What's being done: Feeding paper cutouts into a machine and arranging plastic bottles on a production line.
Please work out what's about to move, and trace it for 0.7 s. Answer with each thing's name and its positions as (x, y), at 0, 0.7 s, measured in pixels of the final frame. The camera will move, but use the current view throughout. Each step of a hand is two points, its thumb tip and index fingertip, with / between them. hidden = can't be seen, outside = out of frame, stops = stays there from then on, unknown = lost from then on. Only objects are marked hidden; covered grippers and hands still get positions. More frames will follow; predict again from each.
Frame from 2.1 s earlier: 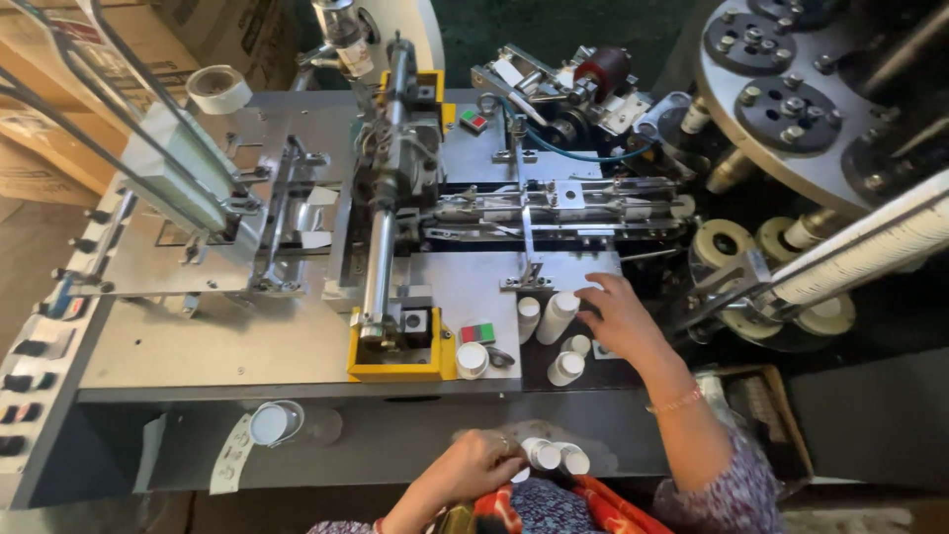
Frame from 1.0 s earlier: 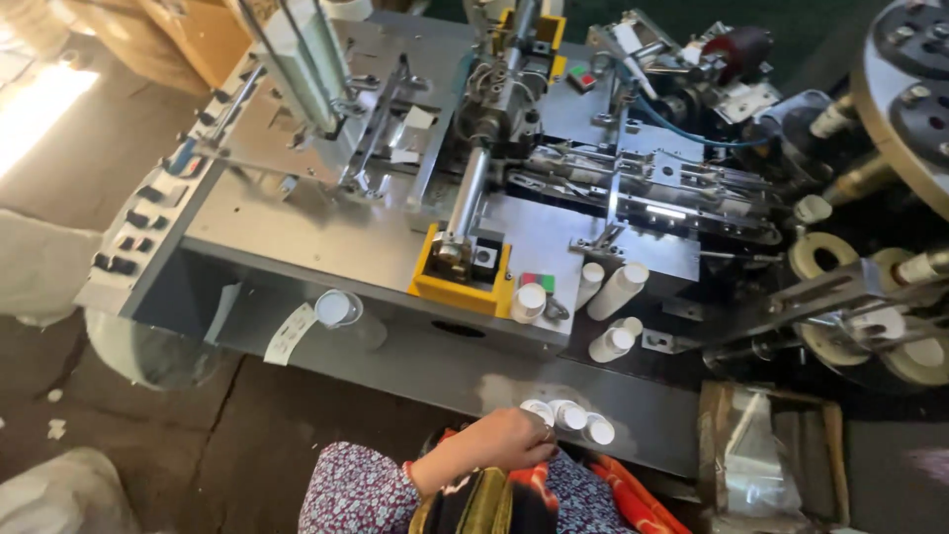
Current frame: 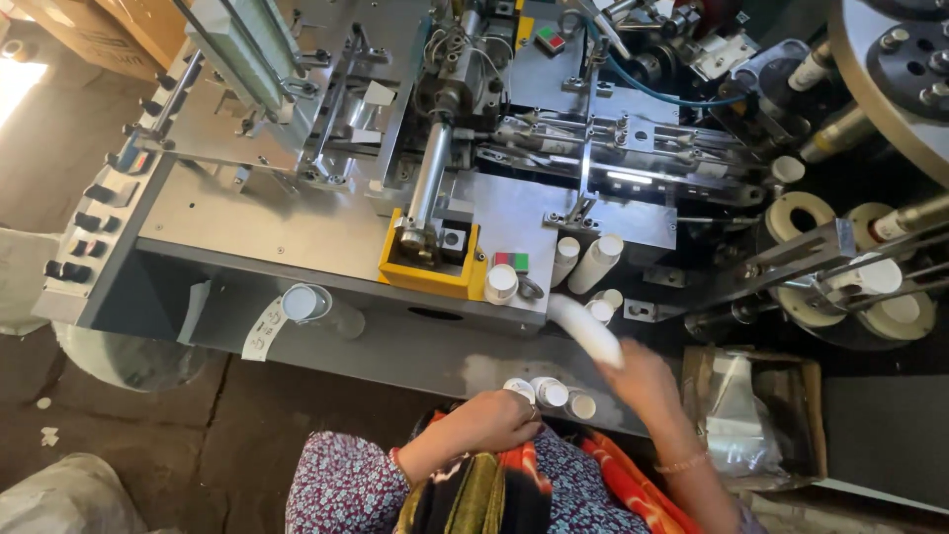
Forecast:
long stack of white paper cups: (587, 331) (564, 299)
right hand: (601, 365)/(621, 352) (620, 348)/(620, 323)

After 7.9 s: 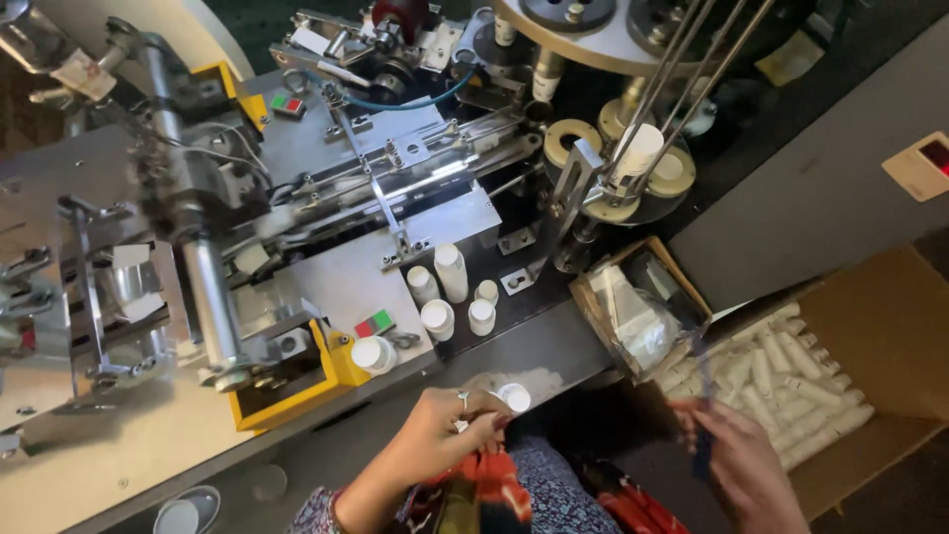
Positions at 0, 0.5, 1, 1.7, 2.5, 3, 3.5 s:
stack of white paper cups: (636, 156) (636, 156) (636, 156) (636, 156) (636, 156) (643, 155) (721, 41)
thin blue-handled tool: (704, 408) (600, 296) (608, 269) hidden hidden hidden hidden
left hand: (494, 419)/(504, 421) (460, 441)/(470, 443) (456, 442)/(461, 445) (453, 455)/(459, 451) (440, 480)/(445, 485) (469, 502)/(476, 499) (469, 491)/(478, 486)
right hand: (704, 411)/(685, 408) (594, 308)/(593, 313) (609, 277)/(612, 277) (568, 278)/(571, 275) (618, 319)/(620, 314) (634, 189)/(648, 154) (727, 150)/(739, 102)

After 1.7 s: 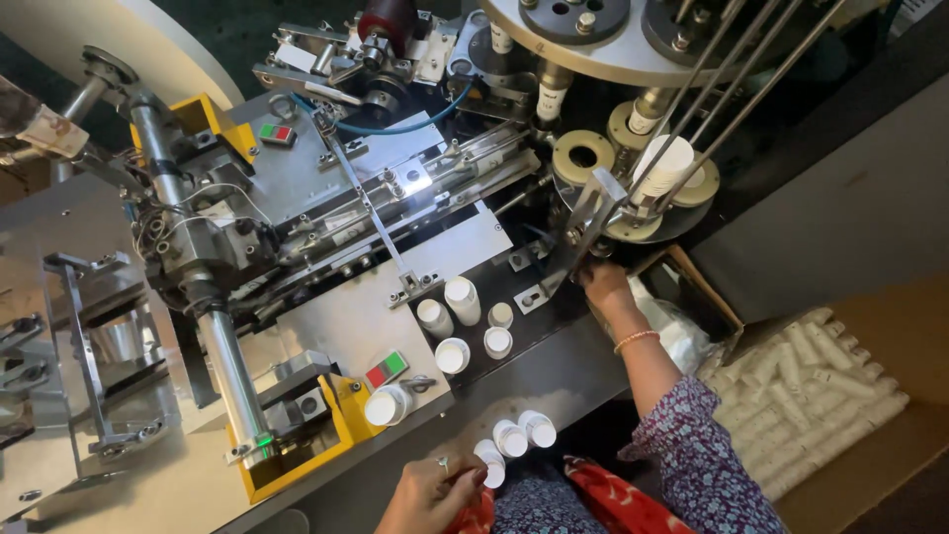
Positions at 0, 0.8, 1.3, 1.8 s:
stack of white paper cups: (661, 169) (661, 169) (668, 152) (798, 35)
left hand: (473, 476)/(479, 471) (463, 513)/(468, 516) outside (493, 520)/(502, 513)
right hand: (580, 271)/(583, 267) (637, 316)/(639, 310) (650, 179)/(665, 140) (767, 143)/(779, 85)

